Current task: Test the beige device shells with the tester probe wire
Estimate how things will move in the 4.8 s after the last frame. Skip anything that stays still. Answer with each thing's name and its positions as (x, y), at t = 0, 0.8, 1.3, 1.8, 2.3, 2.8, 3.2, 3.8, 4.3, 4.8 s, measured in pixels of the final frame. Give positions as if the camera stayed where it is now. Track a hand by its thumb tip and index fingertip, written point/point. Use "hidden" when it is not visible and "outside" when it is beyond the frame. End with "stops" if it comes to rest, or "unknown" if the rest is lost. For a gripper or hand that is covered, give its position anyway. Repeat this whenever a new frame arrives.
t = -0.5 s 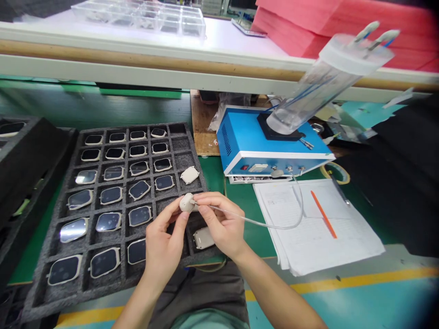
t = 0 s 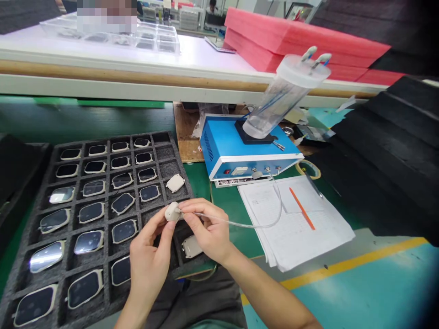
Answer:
grey tester probe wire: (254, 227) (253, 227) (253, 227) (253, 226) (253, 227) (264, 238) (259, 238) stops
beige device shell: (172, 212) (173, 211) (172, 212) (172, 212) (173, 212) (172, 165) (171, 172) stops
beige device shell: (176, 183) (176, 183) (176, 183) (176, 183) (176, 183) (176, 183) (180, 189) (131, 233) (152, 236) (151, 238)
left hand: (174, 221)/(172, 207) (174, 221)/(172, 207) (175, 221)/(172, 207) (174, 222)/(172, 207) (175, 221)/(173, 207) (168, 162)/(171, 159) (178, 182)/(175, 176) (133, 223)/(128, 211) (155, 232)/(150, 222) (157, 234)/(163, 227)
right hand: (186, 215)/(180, 215) (186, 214)/(179, 215) (185, 214)/(179, 215) (186, 213)/(180, 214) (185, 214)/(179, 215) (199, 222)/(196, 220) (163, 230)/(163, 226) (166, 216)/(162, 221) (170, 226)/(169, 231) (154, 235)/(159, 219)

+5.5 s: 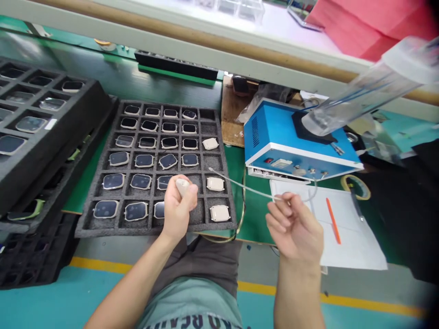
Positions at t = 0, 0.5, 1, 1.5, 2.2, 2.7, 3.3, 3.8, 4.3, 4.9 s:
grey tester probe wire: (276, 197) (277, 196) (281, 196) (280, 199) (280, 199) (280, 199) (279, 197) (273, 201) (277, 203) (259, 209)
beige device shell: (182, 186) (201, 177) (205, 177) (205, 176) (205, 177) (205, 177) (204, 174) (201, 177) (209, 185) (196, 183)
left hand: (197, 185)/(189, 184) (206, 182)/(197, 168) (209, 184)/(201, 168) (210, 185)/(203, 169) (210, 184)/(202, 169) (210, 184)/(203, 169) (207, 181)/(198, 167) (200, 178)/(195, 168) (209, 186)/(206, 172) (203, 182)/(189, 165)
right hand: (290, 194)/(280, 199) (224, 174)/(221, 173) (231, 178)/(226, 173) (224, 180)/(224, 176) (224, 178)/(223, 177) (225, 179)/(224, 178) (226, 174)/(221, 172) (218, 176)/(213, 172) (218, 187)/(213, 191) (270, 179)/(261, 178)

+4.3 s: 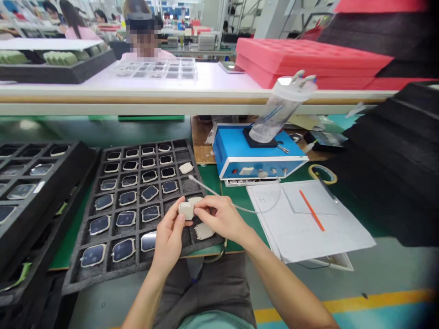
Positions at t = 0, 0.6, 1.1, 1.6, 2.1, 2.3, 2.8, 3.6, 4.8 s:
grey tester probe wire: (255, 211) (254, 222) (287, 234) (279, 234) (261, 237) (250, 223) (258, 217) (248, 206) (250, 206)
beige device shell: (186, 210) (166, 211) (209, 144) (244, 148) (241, 150) stops
beige device shell: (169, 186) (169, 186) (169, 186) (169, 186) (169, 192) (168, 193) (180, 198) (188, 196) (189, 195)
left hand: (184, 211)/(183, 199) (173, 210)/(163, 197) (221, 152)/(211, 139) (245, 153)/(241, 138) (172, 194)/(174, 191) (171, 196)/(173, 195) (185, 201)/(179, 198) (194, 204)/(188, 197) (194, 203)/(188, 194)
right hand: (196, 210)/(192, 214) (241, 191)/(235, 192) (261, 180)/(254, 184) (283, 225)/(265, 221) (210, 249)/(204, 255) (194, 233)/(192, 233) (207, 197)/(205, 195) (204, 200)/(199, 198) (202, 199)/(196, 197)

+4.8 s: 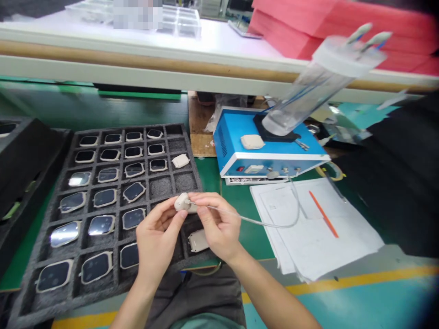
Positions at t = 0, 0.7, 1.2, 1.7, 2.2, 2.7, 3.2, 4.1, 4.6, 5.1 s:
grey tester probe wire: (268, 225) (273, 223) (273, 224) (274, 224) (273, 224) (275, 225) (289, 236) (285, 234) (276, 231) (274, 231)
beige device shell: (182, 202) (183, 200) (183, 201) (183, 200) (183, 201) (183, 200) (187, 183) stops
beige device shell: (158, 164) (158, 164) (158, 164) (158, 164) (158, 164) (158, 164) (158, 164) (192, 201) stops
left hand: (189, 210)/(181, 198) (190, 209)/(180, 197) (190, 210)/(180, 197) (190, 209)/(180, 197) (190, 210)/(181, 197) (191, 211)/(181, 197) (186, 178)/(194, 178) (200, 206)/(191, 196) (196, 207)/(192, 196) (196, 208)/(192, 195)
right hand: (200, 206)/(193, 205) (200, 205)/(193, 203) (200, 205)/(194, 204) (200, 206)/(193, 203) (200, 205)/(193, 204) (200, 206)/(194, 204) (216, 206)/(211, 204) (211, 206)/(205, 203) (207, 207)/(201, 203) (208, 207)/(201, 204)

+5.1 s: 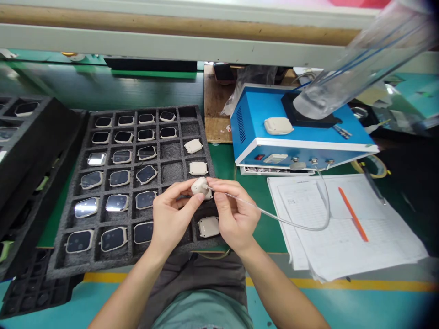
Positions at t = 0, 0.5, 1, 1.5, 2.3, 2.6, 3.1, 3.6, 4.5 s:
grey tester probe wire: (292, 224) (294, 222) (296, 221) (297, 220) (297, 220) (297, 220) (298, 219) (299, 220) (305, 229)
beige device shell: (200, 186) (199, 185) (199, 184) (199, 184) (199, 184) (199, 184) (199, 184) (200, 184) (189, 129)
left hand: (205, 194)/(202, 181) (205, 193)/(199, 180) (207, 192)/(199, 178) (207, 192)/(199, 178) (205, 192)/(199, 178) (205, 193)/(198, 178) (206, 191)/(198, 178) (206, 191)/(200, 177) (172, 138)/(175, 134)

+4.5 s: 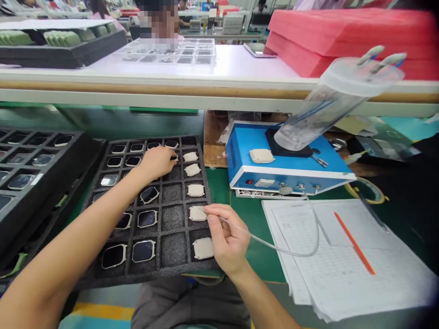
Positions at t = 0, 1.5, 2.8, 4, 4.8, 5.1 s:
grey tester probe wire: (286, 251) (276, 249) (279, 245) stops
beige device shell: (172, 158) (188, 208) (191, 204) stops
left hand: (178, 162)/(180, 159) (196, 213)/(184, 209) stops

